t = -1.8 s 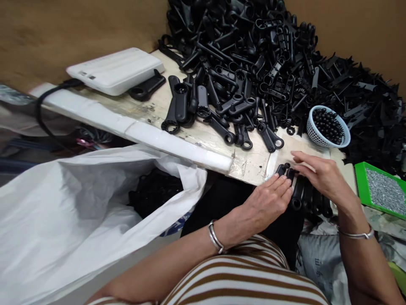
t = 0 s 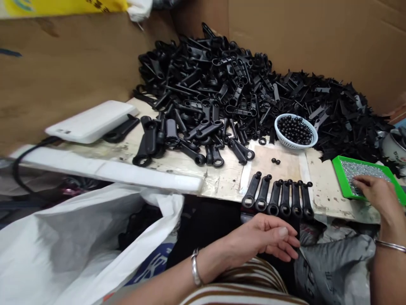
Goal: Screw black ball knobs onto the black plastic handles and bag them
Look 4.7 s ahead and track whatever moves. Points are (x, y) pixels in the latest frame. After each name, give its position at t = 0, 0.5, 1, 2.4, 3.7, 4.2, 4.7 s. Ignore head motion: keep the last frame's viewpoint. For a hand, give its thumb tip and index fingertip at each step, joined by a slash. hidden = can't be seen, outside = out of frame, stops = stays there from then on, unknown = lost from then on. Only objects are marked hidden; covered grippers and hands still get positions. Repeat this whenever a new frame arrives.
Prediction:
left hand: (292, 234)/(296, 241) (292, 227)/(297, 235) (276, 194)/(291, 204) (291, 210)/(298, 211) (278, 191)/(296, 201) stops
right hand: (353, 181)/(352, 182) (360, 179)/(356, 182) (298, 216)/(279, 212) (319, 185)/(315, 182) (297, 216)/(286, 209) (293, 219)/(286, 221) (309, 183)/(307, 183)

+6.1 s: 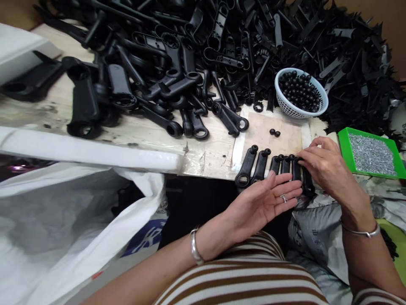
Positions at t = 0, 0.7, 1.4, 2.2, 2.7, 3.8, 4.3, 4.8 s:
handful of small silver screws: (284, 198) (281, 195) (282, 191) (283, 194) (281, 191) (278, 191) (266, 189) hidden
left hand: (273, 171)/(291, 178) (265, 162)/(288, 171) (266, 161)/(288, 173) (267, 166)/(288, 176) (264, 166)/(286, 174) (256, 160)/(281, 171) stops
right hand: (298, 162)/(297, 162) (289, 198)/(279, 195) (295, 192)/(288, 190) (303, 190)/(291, 181) (305, 161)/(301, 158) (290, 187)/(281, 186) (288, 156)/(284, 156) (275, 197)/(267, 195)

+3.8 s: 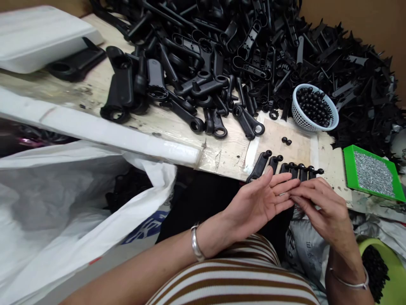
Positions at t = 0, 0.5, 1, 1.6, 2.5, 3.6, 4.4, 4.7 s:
handful of small silver screws: (290, 196) (279, 192) hidden hidden hidden hidden hidden hidden
left hand: (272, 164)/(293, 178) (270, 165)/(291, 177) (272, 166)/(292, 178) (265, 174)/(287, 176) (250, 169)/(262, 173) (260, 179)/(266, 179) (250, 181)/(260, 184) (249, 181)/(257, 184)
right hand: (299, 194)/(292, 191) (299, 164)/(295, 163) (285, 202)/(278, 198) (295, 175)/(291, 177) (363, 158)/(358, 156) unknown

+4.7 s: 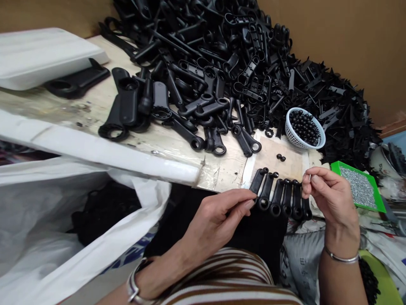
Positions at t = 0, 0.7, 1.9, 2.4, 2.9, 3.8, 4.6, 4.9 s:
grey electric screwdriver: hidden hidden (398, 212) (398, 212) (384, 217) (369, 185) (366, 184) (364, 185)
small silver screw: (310, 178) (273, 173) hidden hidden hidden hidden hidden hidden
left hand: (248, 200)/(256, 203) (258, 205)/(263, 200) (294, 227)/(312, 217) (296, 218)/(310, 211) (292, 219)/(312, 212) (295, 222)/(310, 212) (297, 220)/(310, 211) (299, 220)/(309, 211)
right hand: (312, 179)/(309, 174) (278, 169)/(274, 169) unknown

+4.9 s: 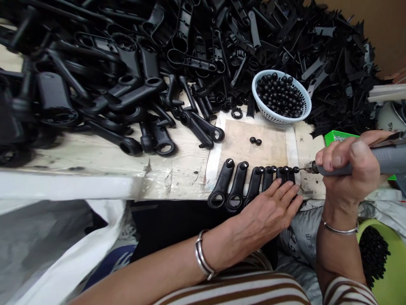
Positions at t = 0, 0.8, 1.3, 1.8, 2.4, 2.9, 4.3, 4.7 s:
grey electric screwdriver: (365, 158) (374, 164) (362, 162) (358, 155) (354, 145) (351, 161) (323, 156) (367, 191)
left hand: (287, 209)/(300, 197) (287, 209)/(302, 195) (290, 208)/(301, 194) (290, 207)/(301, 194) (288, 206)/(301, 197) (289, 205)/(301, 198) (289, 209)/(302, 199) (292, 220)/(301, 197)
right hand: (349, 137)/(359, 146) (362, 148)/(381, 140) (335, 150)/(349, 147) unknown

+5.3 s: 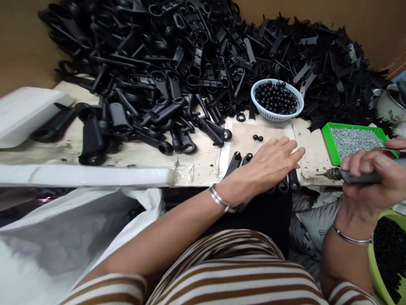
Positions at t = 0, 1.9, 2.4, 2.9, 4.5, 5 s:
grey electric screwdriver: (371, 176) hidden (322, 211) hidden hidden hidden
bunch of three black plastic handles: (283, 179) (98, 231) (185, 146) (229, 155) hidden hidden
left hand: (297, 167)/(297, 160) (64, 216)/(51, 239) (102, 121)/(122, 134) (183, 130)/(192, 137) (81, 223)/(74, 240) (255, 200)/(264, 188)

